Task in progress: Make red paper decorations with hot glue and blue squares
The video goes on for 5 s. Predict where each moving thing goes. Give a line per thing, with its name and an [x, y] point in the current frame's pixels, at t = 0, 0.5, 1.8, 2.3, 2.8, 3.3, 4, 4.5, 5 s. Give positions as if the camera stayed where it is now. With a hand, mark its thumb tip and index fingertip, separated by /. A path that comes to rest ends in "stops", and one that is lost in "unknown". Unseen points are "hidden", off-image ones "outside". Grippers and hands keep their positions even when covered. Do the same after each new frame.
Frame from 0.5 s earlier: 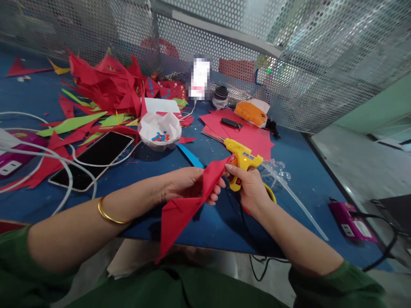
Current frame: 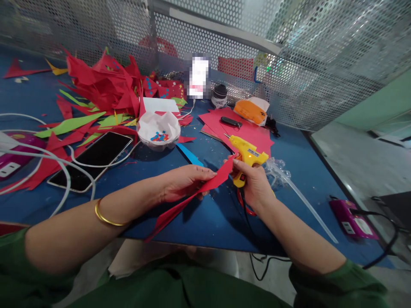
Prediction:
folded red paper decoration: [196, 193] [199, 193] [184, 166] [184, 166] [185, 166] [185, 167] [185, 166] [185, 167] [184, 181]
yellow hot glue gun: [247, 154] [246, 155] [246, 163] [243, 165] [243, 165] [244, 164] [244, 164] [244, 164] [260, 152]
left hand: [222, 175]/[214, 184] [225, 208]/[228, 172] [202, 158]/[201, 161] [203, 158]/[202, 162] [204, 158]/[202, 162] [204, 158]/[202, 162] [204, 158]/[203, 162] [204, 158]/[202, 163] [212, 167]/[213, 172]
right hand: [231, 159]/[234, 157] [231, 161]/[234, 158] [233, 170]/[235, 173] [231, 172]/[238, 178] [231, 172]/[237, 178] [232, 170]/[236, 174] [233, 170]/[237, 175] [232, 170]/[238, 176] [238, 160]/[243, 158]

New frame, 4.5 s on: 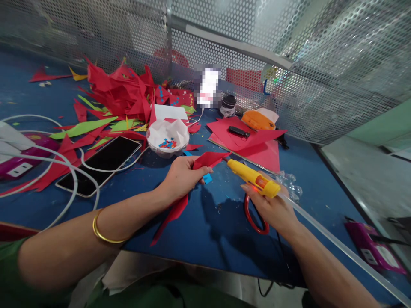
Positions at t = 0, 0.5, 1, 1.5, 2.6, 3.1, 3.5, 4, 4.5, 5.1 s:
folded red paper decoration: [193, 176] [192, 191] [197, 208] [201, 211] [203, 212] [205, 210] [204, 211] [201, 213] [195, 215] [197, 212]
yellow hot glue gun: [254, 177] [273, 166] [261, 168] [257, 169] [258, 170] [251, 174] [261, 170] [261, 169] [266, 168] [257, 170]
left hand: [213, 169]/[211, 173] [221, 179]/[222, 184] [233, 193]/[231, 196] [234, 193]/[221, 198] [226, 205]/[221, 200] [231, 199]/[225, 198] [230, 203]/[225, 203] [231, 201]/[224, 203] [229, 198]/[225, 201] [230, 194]/[226, 196]
right hand: [242, 183]/[247, 190] [249, 173]/[253, 171] [239, 178]/[244, 173] [235, 181]/[241, 174] [237, 177]/[243, 176] [227, 187]/[236, 184] [237, 178]/[247, 172] [237, 178]/[246, 177] [241, 175]/[248, 172] [238, 177]/[244, 173]

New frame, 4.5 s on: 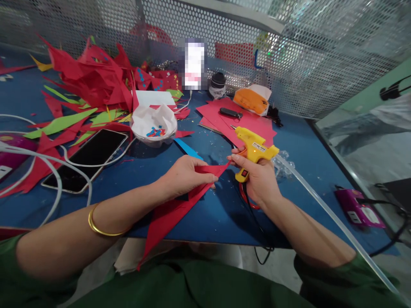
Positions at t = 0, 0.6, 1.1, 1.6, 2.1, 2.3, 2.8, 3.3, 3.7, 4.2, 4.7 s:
folded red paper decoration: [188, 199] [190, 196] [195, 191] [200, 185] [217, 166] [231, 151] [237, 134] [222, 127] [190, 166] [185, 172] [181, 172]
yellow hot glue gun: [256, 146] [247, 149] [252, 148] [253, 147] [271, 142] [291, 137] [294, 140] [285, 139] [280, 137] [255, 150] [242, 161]
left hand: [221, 179]/[218, 183] [221, 175]/[218, 178] [222, 181]/[217, 180] [221, 184]/[216, 185] [211, 144]/[209, 156] [213, 145]/[207, 155] [208, 142]/[212, 147] [191, 133]/[192, 134] [198, 149]/[200, 146] [209, 157]/[213, 155] [201, 149]/[204, 148]
right hand: [231, 156]/[238, 153] [228, 158]/[234, 154] [229, 158]/[237, 155] [229, 158]/[236, 153] [245, 147]/[257, 147] [262, 138]/[274, 136] [271, 135]/[281, 135] [265, 135]/[270, 138] [260, 137]/[264, 138] [239, 157]/[236, 155] [229, 168]/[235, 167]

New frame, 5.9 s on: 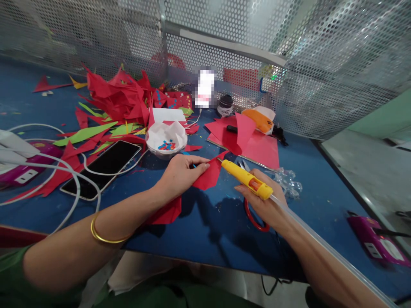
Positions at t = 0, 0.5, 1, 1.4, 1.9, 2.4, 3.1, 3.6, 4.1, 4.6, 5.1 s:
folded red paper decoration: [190, 186] [190, 186] [190, 186] [190, 187] [189, 186] [187, 187] [189, 189] [191, 191] [196, 193] [194, 207] [197, 203]
yellow hot glue gun: [248, 180] [250, 177] [249, 180] [249, 177] [259, 173] [265, 165] [297, 158] [290, 173] [300, 182] stops
left hand: [209, 165]/[211, 163] [210, 164]/[211, 163] [210, 164]/[212, 164] [210, 165]/[213, 163] [210, 163]/[212, 165] [215, 166]/[212, 168] [210, 165]/[211, 167] [213, 168]/[215, 171] [220, 171]/[225, 179] [227, 188]/[224, 188] [223, 162]/[225, 189]
right hand: [235, 185]/[248, 189] [238, 183]/[253, 188] [236, 186]/[252, 191] [237, 184]/[253, 189] [244, 177]/[254, 186] [256, 168]/[250, 180] [282, 167]/[279, 160] [292, 183]/[290, 181] [235, 169]/[240, 150] [229, 176]/[232, 160] [230, 174]/[235, 162]

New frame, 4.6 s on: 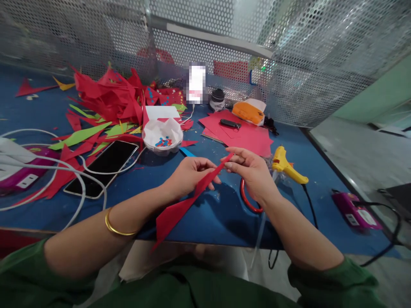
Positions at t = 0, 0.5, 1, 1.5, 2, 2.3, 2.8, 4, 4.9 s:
folded red paper decoration: [194, 195] [196, 191] [196, 188] [198, 185] [200, 185] [200, 186] [200, 187] [201, 187] [204, 184]
left hand: [223, 176]/[220, 176] [218, 151]/[221, 177] [219, 174]/[216, 175] [219, 181]/[216, 182] [221, 182]/[218, 183] [220, 185]/[218, 187] [219, 185]/[217, 186] [220, 184]/[217, 184] [222, 182]/[217, 185]
right hand: [224, 164]/[226, 150] [225, 163]/[229, 152] [220, 168]/[224, 159] [222, 167]/[229, 164] [220, 170]/[226, 166] [233, 157]/[238, 153] [234, 156]/[237, 153] [224, 163]/[228, 155] [222, 168]/[228, 166]

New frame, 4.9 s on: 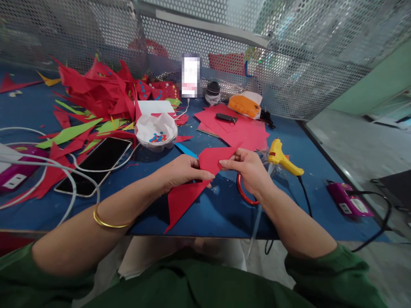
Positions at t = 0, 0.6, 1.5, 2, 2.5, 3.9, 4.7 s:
folded red paper decoration: [200, 179] [199, 182] [241, 121] [198, 175] stops
left hand: [217, 176]/[212, 180] [216, 181]/[212, 184] [176, 114]/[188, 130] [196, 136]/[199, 141] [216, 162]/[203, 160] [203, 144]/[199, 158] [204, 146]/[199, 159]
right hand: [217, 162]/[223, 160] [230, 148]/[234, 146] [259, 122]/[267, 116] [213, 181]/[195, 170] [204, 188]/[191, 179] [264, 164]/[257, 155] [273, 167]/[287, 152]

